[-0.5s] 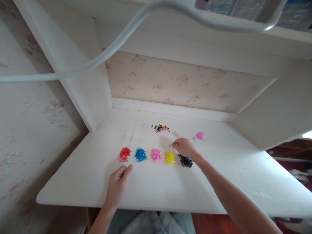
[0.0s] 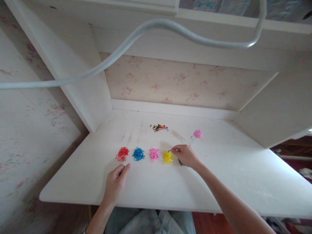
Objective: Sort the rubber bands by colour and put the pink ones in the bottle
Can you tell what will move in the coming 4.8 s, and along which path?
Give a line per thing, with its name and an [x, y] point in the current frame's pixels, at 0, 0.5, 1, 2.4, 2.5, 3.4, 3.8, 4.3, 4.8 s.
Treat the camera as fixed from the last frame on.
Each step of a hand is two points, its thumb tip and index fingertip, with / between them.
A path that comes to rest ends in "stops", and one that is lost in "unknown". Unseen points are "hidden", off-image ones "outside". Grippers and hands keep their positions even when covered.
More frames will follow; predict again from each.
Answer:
blue rubber band: [170, 151] [148, 153] [146, 164] [142, 158] [143, 156] hidden hidden hidden hidden
black rubber band: hidden hidden hidden hidden hidden [154, 127] [182, 147] [183, 154] hidden
left hand: [129, 166]/[120, 178] [136, 165]/[135, 168] [143, 165]/[148, 164] [140, 162]/[141, 159] [148, 152]/[149, 152] [155, 130]/[153, 130] [180, 146]/[178, 149] [181, 151]/[179, 155] [147, 155]/[141, 166]
right hand: [174, 151]/[171, 153] [152, 151]/[151, 156] [151, 163]/[153, 170] [191, 160]/[188, 161] [197, 170]/[194, 171] [196, 172]/[192, 174] [196, 173]/[192, 174] [199, 172]/[193, 173] [196, 174]/[192, 175]

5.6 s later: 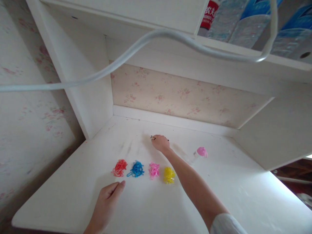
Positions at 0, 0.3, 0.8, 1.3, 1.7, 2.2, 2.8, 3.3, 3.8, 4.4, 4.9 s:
black rubber band: [152, 137] [151, 137] [150, 136] [198, 172] hidden hidden hidden hidden hidden hidden hidden
black rubber band: hidden hidden hidden hidden hidden hidden [155, 138] [159, 140] [193, 171] hidden hidden
left hand: [124, 183]/[113, 197] [124, 181]/[113, 194] [123, 181]/[113, 195] [124, 182]/[113, 196] [128, 185]/[116, 198] [159, 147]/[155, 152] [157, 140]/[154, 138] [160, 139]/[159, 140] [193, 169]/[191, 173] [157, 167]/[155, 169] [136, 188]/[124, 200]
right hand: [154, 139]/[154, 140] [150, 139]/[153, 136] [151, 137]/[151, 139] [201, 175]/[200, 174] [199, 181]/[196, 178] [205, 177]/[200, 177] [204, 176]/[199, 176] [205, 176]/[199, 177] [206, 176]/[199, 177] [204, 177]/[199, 177] [195, 175]/[192, 175]

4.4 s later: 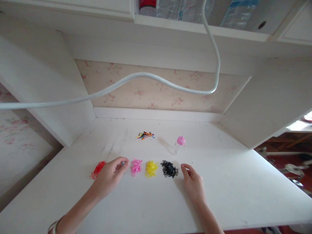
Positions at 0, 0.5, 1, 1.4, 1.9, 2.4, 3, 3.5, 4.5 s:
left hand: [129, 164]/[129, 166] [110, 188]/[97, 203] [108, 184]/[97, 199] stops
right hand: [183, 166]/[180, 167] [173, 165]/[173, 166] [146, 136]/[146, 136] [143, 136]/[146, 135] [146, 135]/[146, 135] unknown

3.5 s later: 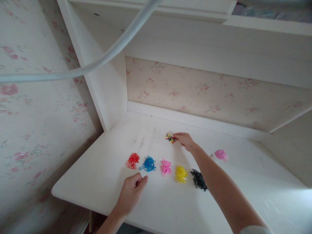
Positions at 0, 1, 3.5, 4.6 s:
left hand: [146, 177]/[138, 188] [147, 178]/[138, 189] [171, 139]/[169, 141] [148, 182]/[140, 187]

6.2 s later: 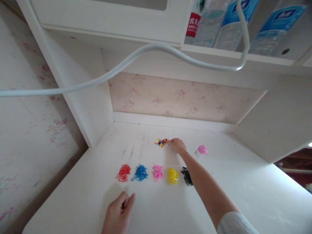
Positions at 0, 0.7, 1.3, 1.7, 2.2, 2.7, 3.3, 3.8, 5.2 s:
black rubber band: hidden hidden hidden hidden [158, 143] [152, 141] [198, 174] hidden hidden
left hand: [134, 195]/[124, 211] [135, 198]/[125, 213] [161, 160]/[158, 164] [162, 146]/[159, 143] [160, 145]/[158, 141] [153, 142]/[150, 139] [198, 168]/[197, 172] [169, 165]/[168, 168] [130, 186]/[131, 184]

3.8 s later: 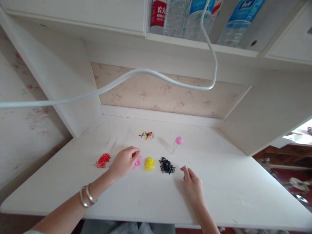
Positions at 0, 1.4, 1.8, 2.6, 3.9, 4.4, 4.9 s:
black rubber band: hidden [140, 137] [141, 137] [135, 150] hidden hidden hidden
left hand: [140, 152]/[141, 155] [102, 169]/[106, 169] [103, 169]/[107, 172] [103, 172]/[106, 178] [140, 135]/[140, 136] [143, 133]/[141, 134] [142, 132]/[142, 135]

